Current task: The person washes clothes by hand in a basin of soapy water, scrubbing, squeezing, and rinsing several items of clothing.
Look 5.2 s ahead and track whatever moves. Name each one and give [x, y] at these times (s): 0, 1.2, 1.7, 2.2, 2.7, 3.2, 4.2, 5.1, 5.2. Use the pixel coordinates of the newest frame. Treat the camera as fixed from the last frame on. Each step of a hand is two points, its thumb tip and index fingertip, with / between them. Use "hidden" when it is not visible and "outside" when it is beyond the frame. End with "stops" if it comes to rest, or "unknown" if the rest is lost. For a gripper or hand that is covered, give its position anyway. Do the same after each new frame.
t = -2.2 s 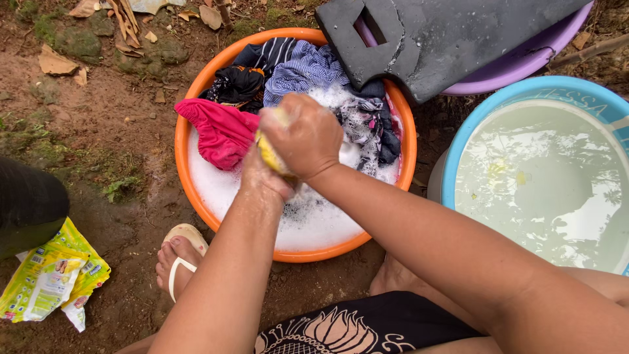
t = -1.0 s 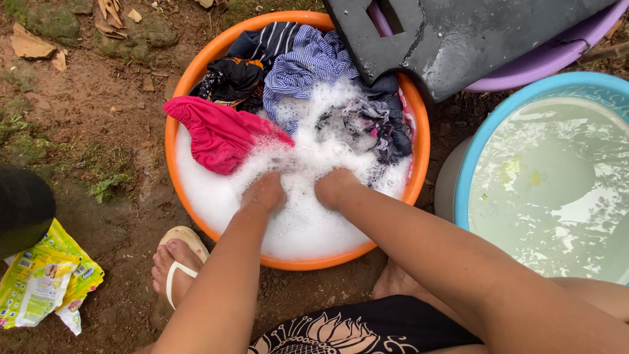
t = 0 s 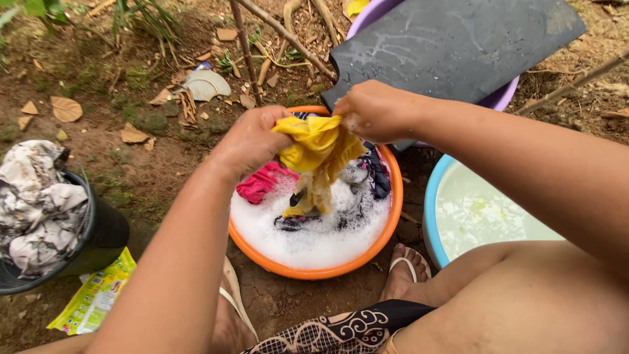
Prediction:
yellow garment: [316, 152] [322, 117] [334, 53] [329, 123] [322, 173] [320, 143] [331, 128] [310, 107] [306, 93]
left hand: [295, 141]/[301, 131] [306, 7]/[327, 21] [316, 148]/[318, 136] [301, 133]/[297, 145] [304, 105]/[307, 114] [321, 100]/[306, 98] [309, 46]/[328, 48] [307, 7]/[322, 22] outside
right hand: [349, 124]/[339, 124] [329, 113]/[324, 100] outside [339, 73]/[341, 76] [310, 132]/[318, 124] [340, 72]/[331, 82] [352, 113]/[364, 97] [327, 131]/[333, 114] [348, 121]/[362, 118]

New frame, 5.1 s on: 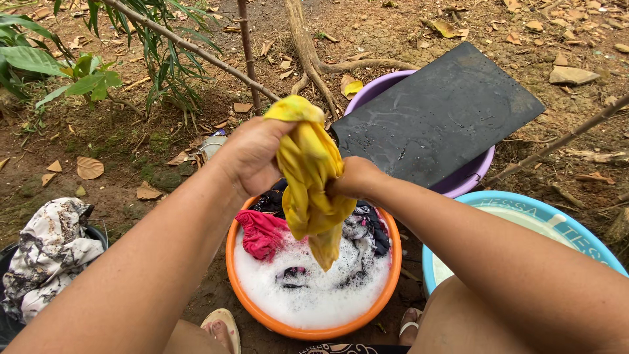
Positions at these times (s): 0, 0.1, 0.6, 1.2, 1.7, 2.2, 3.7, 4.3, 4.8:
yellow garment: [311, 177] [308, 166] [317, 187] [320, 181] [315, 183] [318, 196] [321, 186] [317, 192] [313, 179]
left hand: [308, 113]/[319, 120] [292, 97]/[304, 102] [310, 188]/[293, 153] [288, 117]/[305, 123] [311, 149]/[314, 150] [332, 149]/[345, 159] [298, 104]/[305, 115] [295, 113]/[289, 178] [297, 98]/[308, 116]
right hand: [325, 195]/[331, 180] [343, 186]/[355, 184] [336, 157]/[324, 143] [339, 182]/[331, 177] [327, 153]/[320, 156] [351, 209]/[345, 186] [337, 164]/[331, 156] [309, 145]/[297, 145] [322, 154]/[316, 162]

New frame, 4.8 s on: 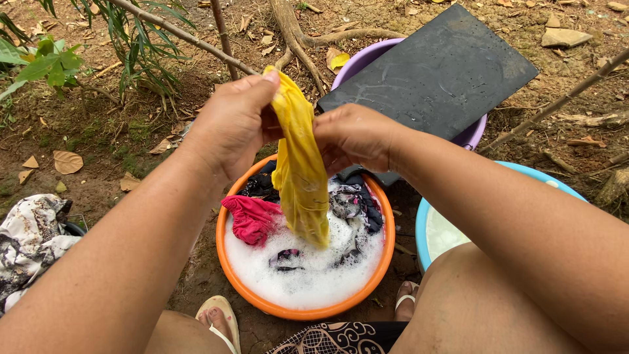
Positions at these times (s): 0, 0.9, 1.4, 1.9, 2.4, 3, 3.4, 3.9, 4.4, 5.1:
yellow garment: [300, 162] [292, 146] [286, 173] [295, 189] [300, 165] [302, 200] [299, 185] [303, 163] [303, 183] [316, 227]
left hand: [275, 74]/[289, 94] [259, 52]/[282, 64] [278, 132]/[256, 127] [311, 115]/[311, 135] [297, 81]/[306, 100] [307, 109]/[304, 141] [296, 118]/[300, 124] [306, 100]/[323, 102] [288, 144]/[294, 140] [310, 255]/[304, 228]
right hand: [308, 135]/[302, 144] [302, 158]/[311, 141] [331, 81]/[320, 93] [296, 166]/[310, 169] [328, 159]/[345, 150] [301, 145]/[295, 142] [313, 135]/[313, 146] [318, 103]/[296, 130] [339, 144]/[342, 139] [337, 226]/[318, 217]

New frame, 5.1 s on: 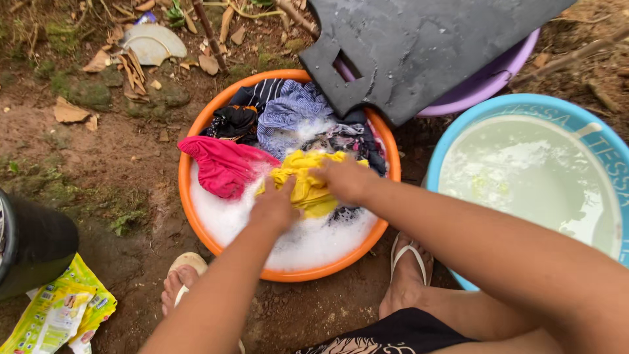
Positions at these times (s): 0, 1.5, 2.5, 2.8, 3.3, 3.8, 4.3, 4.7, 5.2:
yellow garment: [308, 182] [275, 147] [308, 172] [305, 180] [297, 173] [283, 109] [276, 143] [279, 145] [287, 169]
left hand: [301, 216]/[292, 181] [265, 150]/[283, 146] [292, 193]/[292, 181] [290, 215]/[294, 201] [300, 204]/[276, 166] [291, 64]/[284, 56] [259, 126]/[270, 125] [264, 138]/[277, 136] [273, 147]/[277, 156]
right hand: [334, 183]/[310, 169] [268, 155]/[267, 150] [321, 181]/[326, 172] [327, 212]/[316, 194] [306, 172]/[307, 161] [285, 180]/[276, 141] [282, 133]/[273, 105] [264, 134]/[265, 126] [298, 154]/[309, 140]

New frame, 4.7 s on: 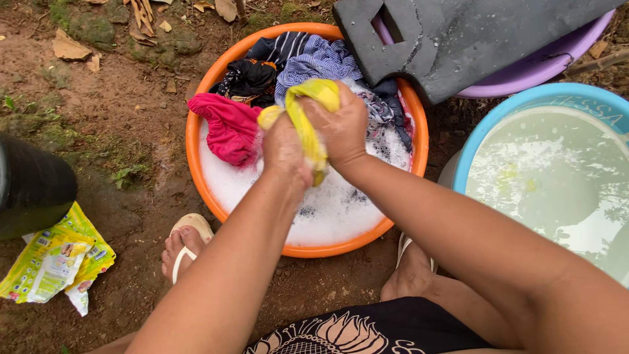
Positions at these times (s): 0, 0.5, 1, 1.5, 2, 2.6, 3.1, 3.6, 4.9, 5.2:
yellow garment: [307, 118] [310, 145] [310, 189] [311, 135] [303, 120] [325, 100] [321, 77] [302, 117] [374, 125] [409, 116]
left hand: [289, 107]/[303, 106] [298, 119]/[299, 128] [293, 195]/[293, 197] [323, 129]/[322, 121] [334, 167]/[322, 115] [330, 72]/[302, 25] [278, 4]/[293, 2] [288, 58]/[316, 20] [376, 88]/[365, 86] [405, 90]/[395, 87]
right hand: [296, 104]/[296, 94] [325, 130]/[338, 116] [348, 198]/[346, 194] [332, 177]/[334, 164] [304, 118]/[299, 89] [360, 22]/[302, 53] [321, 75]/[297, 77] [312, 93]/[279, 119] [333, 132]/[356, 108] [356, 132]/[389, 109]

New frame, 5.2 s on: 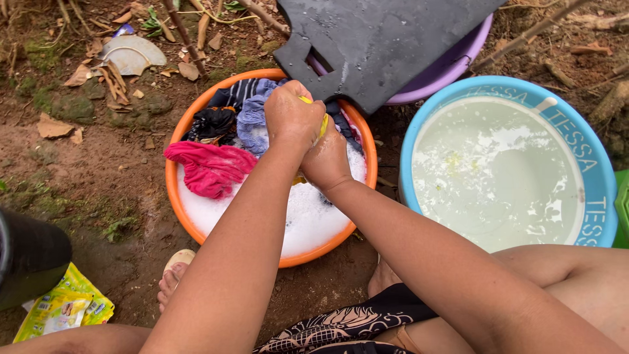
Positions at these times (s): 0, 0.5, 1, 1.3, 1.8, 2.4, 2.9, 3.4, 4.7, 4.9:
yellow garment: [316, 123] [416, 82] [504, 122] [502, 159] stops
pink garment: [209, 168] [209, 168] [209, 168] [209, 168] [209, 168] [188, 156] [248, 183] [240, 153] [259, 168] [231, 159]
left hand: [317, 105]/[309, 105] [429, 90]/[396, 75] [471, 108]/[451, 93] [454, 94]/[440, 87] [355, 92]/[349, 91] [225, 177]/[210, 161] [251, 177]/[253, 167] [222, 127]/[234, 120] [237, 166]/[227, 174] [233, 151]/[241, 159]
right hand: [285, 146]/[310, 123] [395, 98]/[414, 94] [483, 130]/[514, 138] [485, 99]/[512, 92] [378, 93]/[382, 82] [259, 182]/[248, 166] [276, 195]/[262, 169] [297, 138]/[301, 122] [274, 150]/[270, 146] [237, 154]/[235, 149]

